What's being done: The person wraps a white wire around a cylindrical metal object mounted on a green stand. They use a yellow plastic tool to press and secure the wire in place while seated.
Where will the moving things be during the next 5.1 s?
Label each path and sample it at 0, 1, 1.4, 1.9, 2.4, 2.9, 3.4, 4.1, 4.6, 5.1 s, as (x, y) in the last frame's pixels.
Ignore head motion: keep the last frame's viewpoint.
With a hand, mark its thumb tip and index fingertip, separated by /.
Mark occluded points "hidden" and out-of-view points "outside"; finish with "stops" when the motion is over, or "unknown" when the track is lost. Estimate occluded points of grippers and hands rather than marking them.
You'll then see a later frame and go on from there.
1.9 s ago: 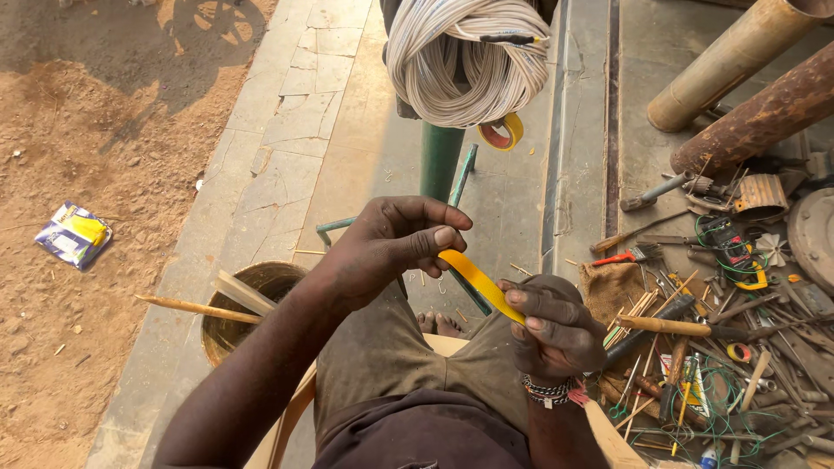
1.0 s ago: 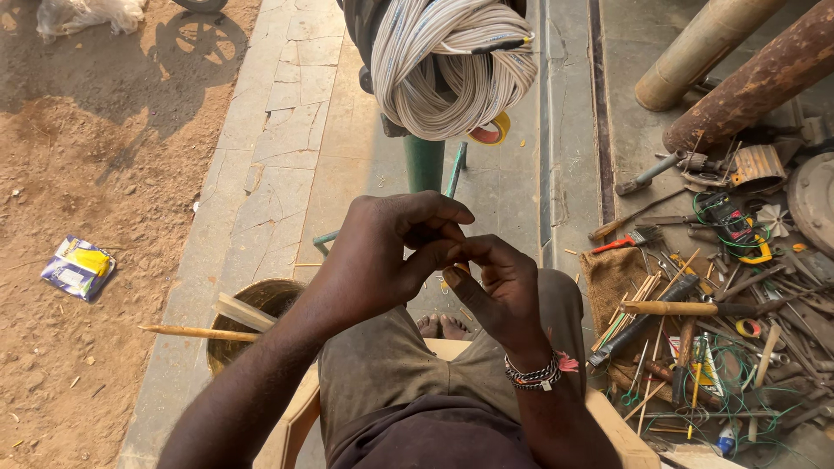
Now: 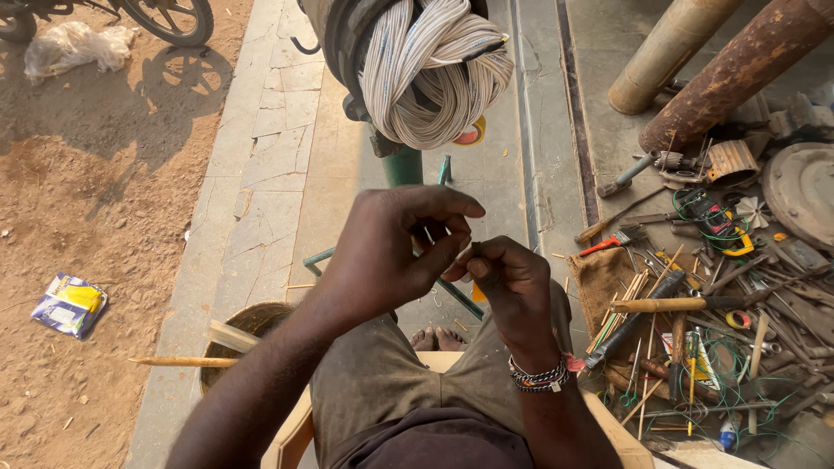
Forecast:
yellow and black tape strip: (477, 289) (445, 118) (431, 126) (415, 130) (402, 125) (390, 128) (392, 130) (532, 68) (483, 109) (448, 137)
left hand: (460, 232)/(475, 205) (389, 25)/outside (382, 18)/(406, 15) (369, 35)/(375, 40) (375, 60)/(381, 33) (360, 88)/(360, 46) (380, 51)/(385, 40) (409, 32)/(400, 38) (407, 38)/(397, 27) (408, 88)/(385, 70)
right hand: (472, 260)/(464, 254) (446, 61)/(423, 63) (427, 69)/(406, 67) (411, 73)/(393, 69) (406, 69)/(390, 58) (398, 70)/(383, 58) (398, 74)/(384, 58) (537, 85)/(517, 85) (442, 79)/(432, 84) (449, 108)/(441, 101)

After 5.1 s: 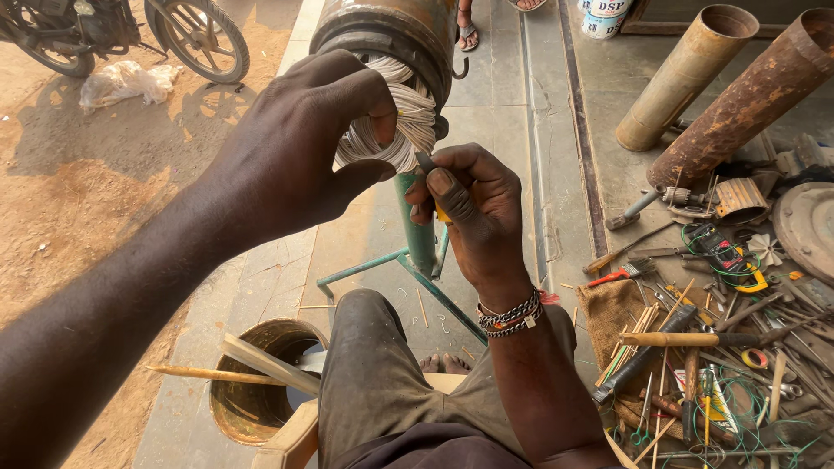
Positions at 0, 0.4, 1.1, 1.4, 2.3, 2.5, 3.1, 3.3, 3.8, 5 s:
yellow and black tape strip: (438, 203) (451, 179) (453, 165) (448, 165) (466, 140) (459, 141) (432, 152) (415, 159) (397, 172) (406, 182)
left hand: (395, 161)/(372, 145) (400, 106)/(405, 89) (445, 94)/(454, 86) (448, 98)/(451, 93) (456, 103)/(452, 82) (455, 96)/(448, 89) (399, 107)/(411, 103) (388, 96)/(385, 110) (390, 110)/(385, 105) (394, 110)/(401, 104)
right hand: (439, 176)/(432, 166) (459, 148)/(448, 132) (465, 125)/(452, 127) (464, 126)/(449, 124) (472, 152)/(459, 159) (467, 157)/(452, 162) (440, 173)/(430, 180) (424, 181)/(412, 190) (397, 197)/(391, 205) (413, 182)/(402, 189)

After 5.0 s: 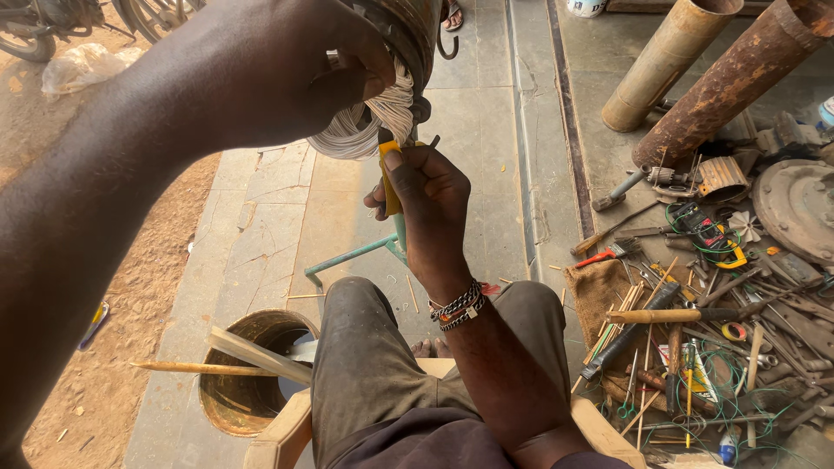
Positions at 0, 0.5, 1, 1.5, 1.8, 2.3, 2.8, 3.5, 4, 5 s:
yellow and black tape strip: (388, 159) (399, 171) (415, 237) (430, 232) (454, 156) (447, 163) (447, 165) (459, 153) (438, 122) (428, 131)
left hand: (371, 81)/(378, 76) (382, 80)/(399, 64) (399, 207)/(406, 198) (416, 202)/(422, 190) (413, 90)/(425, 94) (398, 61)/(405, 75) (426, 60)/(425, 58) (433, 72)/(423, 63) (419, 73)/(407, 85) (420, 89)/(405, 29)
right hand: (395, 159)/(385, 167) (405, 190)/(395, 170) (423, 240)/(413, 229) (440, 239)/(424, 203) (462, 167)/(450, 165) (454, 110)/(438, 105) (452, 102)/(439, 103) (461, 106)/(438, 99) (445, 133)/(431, 128) (438, 146)/(425, 140)

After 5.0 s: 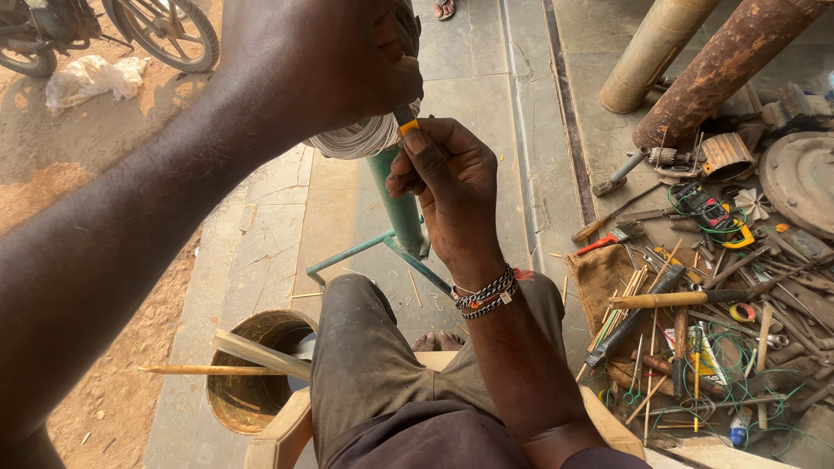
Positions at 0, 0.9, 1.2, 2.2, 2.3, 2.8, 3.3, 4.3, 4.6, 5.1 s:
yellow and black tape strip: (408, 125) (411, 153) (423, 118) (356, 42) (346, 49) (325, 32) (327, 30) (330, 132) (340, 148) (329, 162)
left hand: (398, 84)/(379, 24) (376, 76)/(364, 84) (379, 93)/(361, 87) (321, 103)/(327, 74) (315, 103)/(319, 76) (312, 80)/(297, 84) (322, 119)/(294, 92) (313, 149)/(309, 153) (325, 140)/(293, 121) (311, 202)/(318, 201)
right hand: (418, 139)/(407, 135) (428, 173)/(413, 175) (432, 135)/(425, 127) (351, 104)/(362, 73) (343, 104)/(358, 80) (335, 108)/(335, 91) (374, 97)/(357, 84) (344, 115)/(346, 105) (335, 113)/(336, 100) (337, 113)/(344, 102)

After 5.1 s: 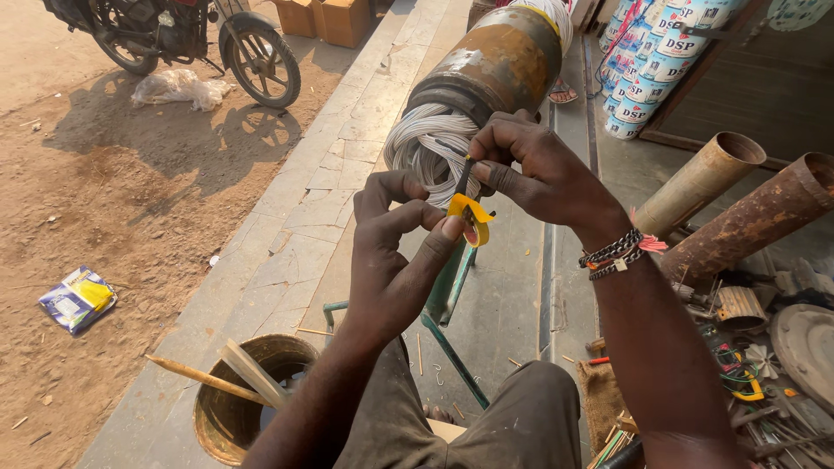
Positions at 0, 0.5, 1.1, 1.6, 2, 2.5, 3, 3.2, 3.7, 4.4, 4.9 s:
yellow and black tape strip: (463, 205) (487, 116) (490, 112) (489, 111) (468, 117) (469, 172) (468, 183) (455, 175) (495, 99) (472, 154) (464, 122)
left hand: (458, 229)/(452, 230) (498, 82)/(482, 89) (458, 177)/(445, 154) (472, 161)/(461, 155) (468, 159)/(458, 157) (457, 180)/(446, 159) (483, 194)/(470, 187) (460, 188)/(458, 194) (516, 63)/(500, 79) (479, 169)/(461, 146) (482, 168)/(470, 169)
right hand: (472, 172)/(478, 166) (464, 151)/(473, 128) (472, 149)/(467, 162) (475, 148)/(472, 147) (473, 146)/(469, 137) (469, 143)/(469, 148) (471, 143)/(473, 148) (476, 147)/(477, 144) (472, 141)/(479, 125) (472, 144)/(472, 161) (473, 145)/(478, 136)

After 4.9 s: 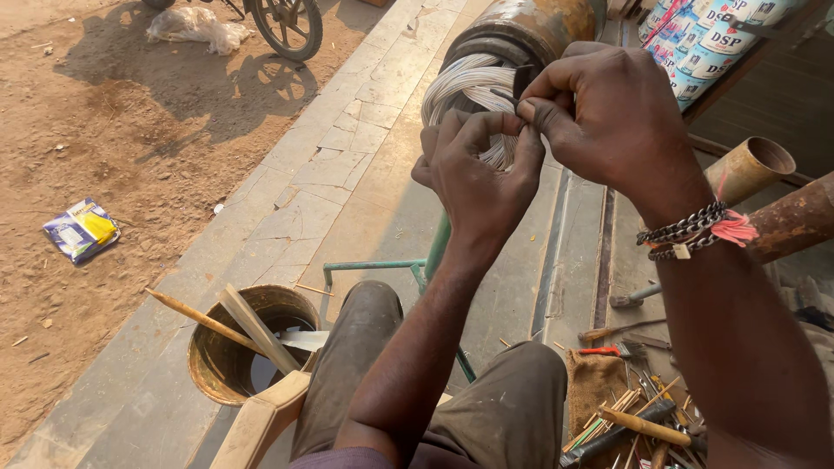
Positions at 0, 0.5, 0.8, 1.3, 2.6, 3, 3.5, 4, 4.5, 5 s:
yellow and black tape strip: (523, 81) (524, 143) (554, 140) (503, 165) hidden hidden (549, 138) (535, 157) stops
left hand: (534, 133)/(520, 133) (526, 141)/(507, 136) (558, 158)/(520, 89) (514, 170)/(487, 109) (508, 102)/(505, 88) (532, 124)/(516, 106) (537, 136)/(523, 144) (539, 184)/(525, 199) (452, 307)/(444, 296) (522, 180)/(514, 200)
right hand: (528, 107)/(535, 98) (533, 111)/(526, 105) (540, 105)/(530, 100) (541, 110)/(537, 109) (539, 109)/(539, 108) (532, 111)/(538, 94) (545, 113)/(545, 107) (540, 113)/(543, 106) (550, 117)/(548, 109) (555, 120)/(554, 109)

